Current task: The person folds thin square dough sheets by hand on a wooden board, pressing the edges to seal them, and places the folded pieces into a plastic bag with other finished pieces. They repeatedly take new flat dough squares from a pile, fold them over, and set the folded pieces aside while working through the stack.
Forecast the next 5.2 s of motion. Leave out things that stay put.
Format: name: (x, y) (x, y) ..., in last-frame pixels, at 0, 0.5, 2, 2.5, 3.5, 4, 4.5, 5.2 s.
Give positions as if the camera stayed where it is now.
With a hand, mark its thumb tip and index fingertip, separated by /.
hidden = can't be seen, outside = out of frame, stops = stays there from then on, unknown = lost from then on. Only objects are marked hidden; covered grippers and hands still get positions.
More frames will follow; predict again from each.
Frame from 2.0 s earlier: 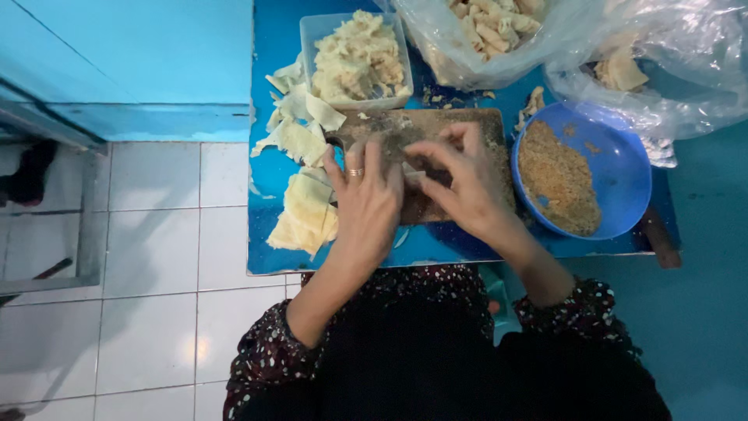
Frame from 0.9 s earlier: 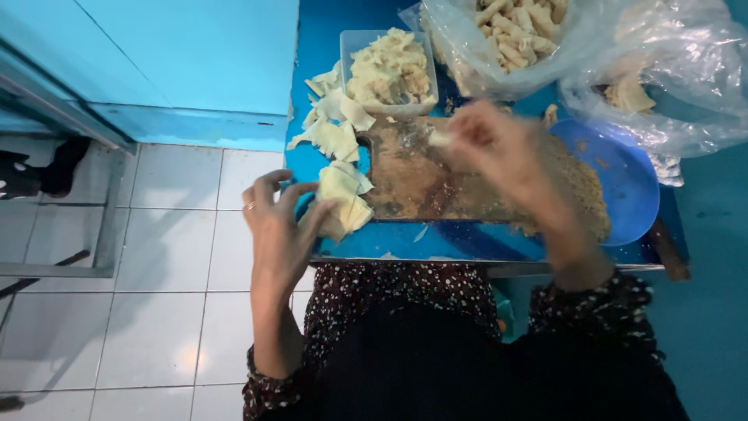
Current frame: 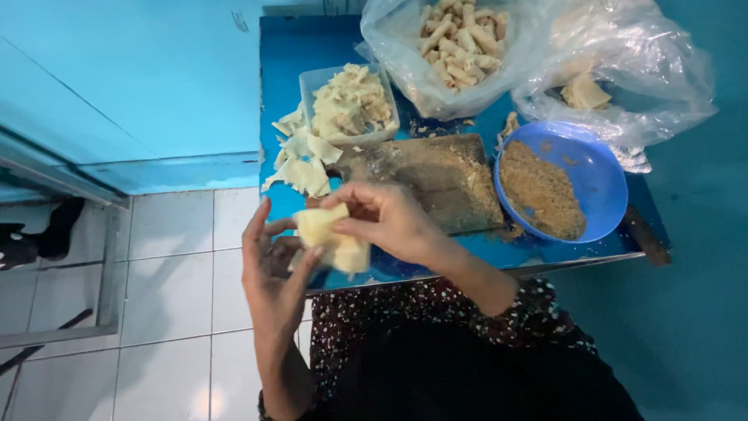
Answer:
stack of pale yellow dough sheets: (332, 235) (435, 188) (298, 234) stops
thin fan-shaped dough sheet: hidden (370, 199) (407, 210) (409, 204) (334, 196) (397, 204) (429, 131) (388, 177)
thin pale dough sheet: hidden hidden hidden hidden hidden (337, 225) (337, 235) (387, 224)
thin pale dough sheet: hidden hidden hidden hidden hidden (340, 228) (341, 238) (383, 226)
left hand: (319, 254)/(271, 209) (375, 236)/(352, 189) (354, 221)/(332, 192) (391, 236)/(390, 205) (322, 236)/(336, 219) (323, 240)/(326, 231) (323, 248)/(323, 238) (373, 240)/(384, 230)
right hand: (339, 230)/(328, 206) (453, 186)/(442, 163) (422, 214)/(404, 208) (401, 186)/(384, 159) (368, 215)/(356, 206) (420, 215)/(420, 201) (433, 156)/(433, 145) (400, 225)/(394, 217)

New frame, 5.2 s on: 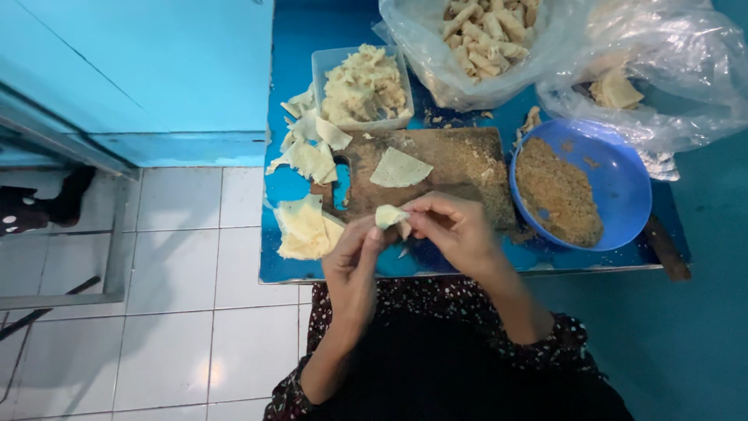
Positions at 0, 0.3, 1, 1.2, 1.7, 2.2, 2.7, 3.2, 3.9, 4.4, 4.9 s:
thin pale dough sheet: (393, 216) (402, 211) (393, 216) (392, 222) (393, 220) (398, 221) (444, 194) (391, 186) (402, 182) stops
thin pale dough sheet: (389, 219) (400, 215) (391, 219) (392, 233) (390, 223) (400, 225) (365, 230) (330, 223) (413, 208) (417, 196) (417, 196)
left hand: (378, 232)/(389, 223) (396, 235)/(397, 220) (393, 238)/(394, 229) (388, 238)/(391, 229) (397, 238)/(396, 229) (397, 234)/(398, 235) (333, 233)/(339, 235) (303, 237)/(306, 236) (389, 211)/(374, 209) (399, 213)/(395, 195) (404, 210)/(399, 201)
right hand: (407, 218)/(401, 210) (407, 236)/(410, 223) (406, 232)/(407, 219) (412, 216)/(405, 213) (414, 226)/(407, 216) (415, 241)/(412, 226) (472, 187)/(461, 180) (395, 209)/(393, 189) (420, 207)/(415, 173) (423, 156)/(413, 123) (416, 111)/(413, 107)

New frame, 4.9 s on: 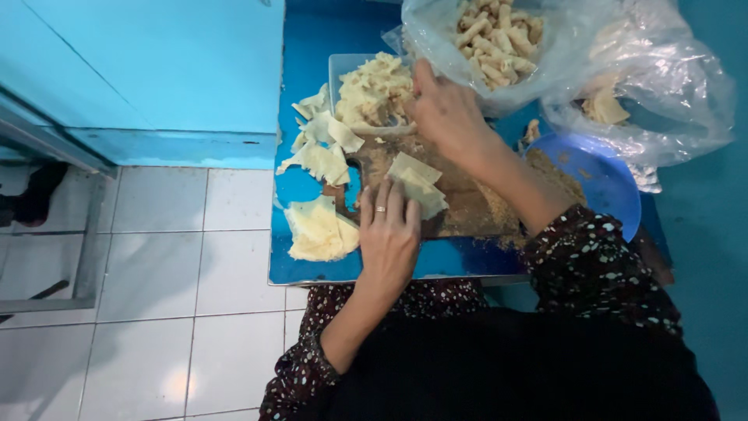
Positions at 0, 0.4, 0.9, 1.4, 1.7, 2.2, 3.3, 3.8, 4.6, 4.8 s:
right hand: (424, 118)/(422, 114) (416, 125)/(397, 112) (396, 135)/(389, 126) (412, 140)/(406, 122) (459, 186)/(411, 172) (435, 158)/(404, 139) (451, 180)/(418, 164) (440, 162)/(399, 139) (452, 202)/(412, 182) (499, 183)/(466, 165)

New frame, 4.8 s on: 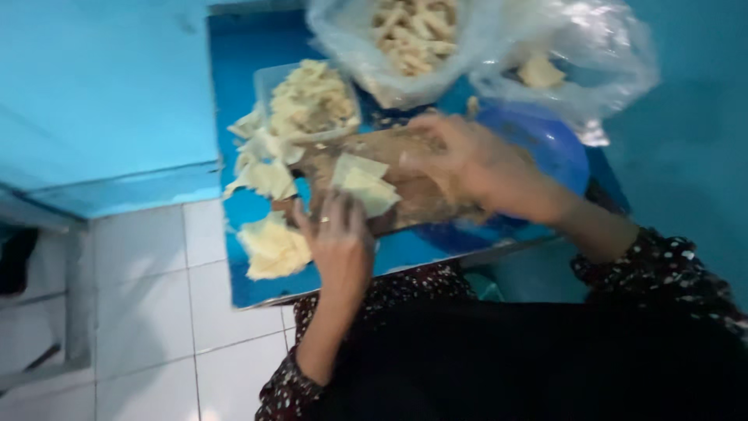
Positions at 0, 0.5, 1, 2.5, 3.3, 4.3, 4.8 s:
thin pale dough sheet: (375, 196) (375, 196) (375, 196) (365, 197) (366, 194) (364, 192) (360, 184)
left hand: (357, 220)/(356, 200) (333, 221)/(327, 207) (339, 216)/(327, 212) (353, 223)/(355, 211) (356, 199)/(349, 195) (352, 196)/(347, 193) (348, 191)/(345, 169)
right hand: (443, 166)/(406, 154) (502, 194)/(486, 158) (499, 169)/(510, 147) (384, 205)/(378, 195) (375, 196)/(374, 183) (371, 192)/(371, 183) (374, 186)/(369, 175)

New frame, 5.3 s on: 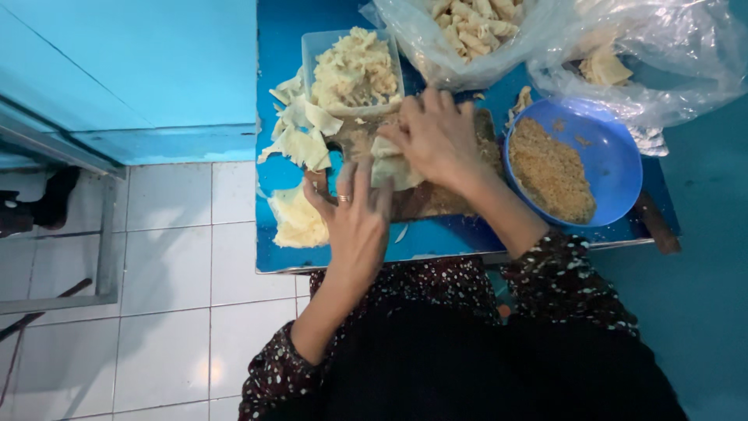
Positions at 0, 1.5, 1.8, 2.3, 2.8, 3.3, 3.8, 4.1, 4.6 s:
thin pale dough sheet: (397, 175) (397, 175) (397, 175) (406, 173) (400, 173) (405, 173) (395, 165) (396, 165) (392, 158)
left hand: (379, 198)/(382, 179) (372, 182)/(365, 177) (373, 181)/(369, 180) (385, 174)/(386, 163) (383, 179)/(381, 171) (381, 191)/(379, 187) (382, 169)/(378, 158) (380, 172)/(380, 171) (378, 163)/(377, 151)
right hand: (386, 129)/(411, 119) (534, 173)/(553, 159) (400, 179)/(410, 167) (423, 186)/(431, 174) (412, 174)/(417, 165) (419, 187)/(410, 173) (404, 167)/(403, 158) (407, 179)/(403, 167) (404, 164)/(402, 155)

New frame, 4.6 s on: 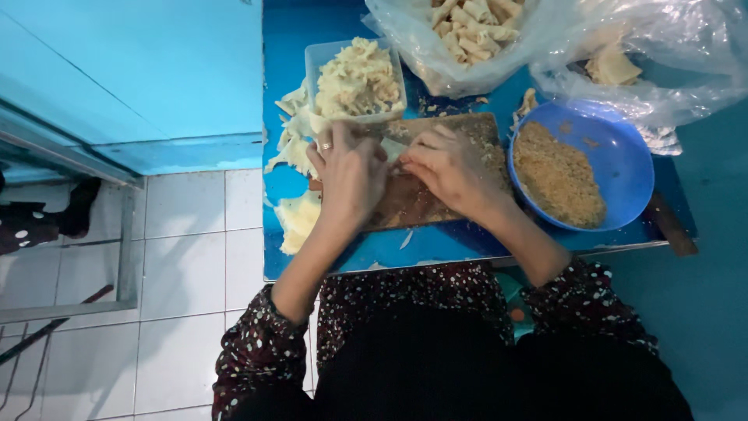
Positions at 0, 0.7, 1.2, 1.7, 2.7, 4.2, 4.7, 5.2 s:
thin pale dough sheet: (395, 165) (398, 166) (401, 165) (399, 163) (401, 164) (421, 142) (397, 212) (395, 206)
left hand: (383, 169)/(381, 158) (388, 169)/(387, 164) (388, 162)/(383, 159) (382, 171)/(376, 168) (390, 180)/(385, 179) (380, 177)/(385, 178) (379, 226)/(383, 211) (385, 230)/(394, 206)
right hand: (407, 171)/(405, 162) (406, 162)/(408, 156) (410, 179)/(409, 162) (406, 160)/(412, 155) (403, 157)/(402, 147) (438, 143)/(452, 112) (402, 210)/(400, 187) (407, 219)/(408, 209)

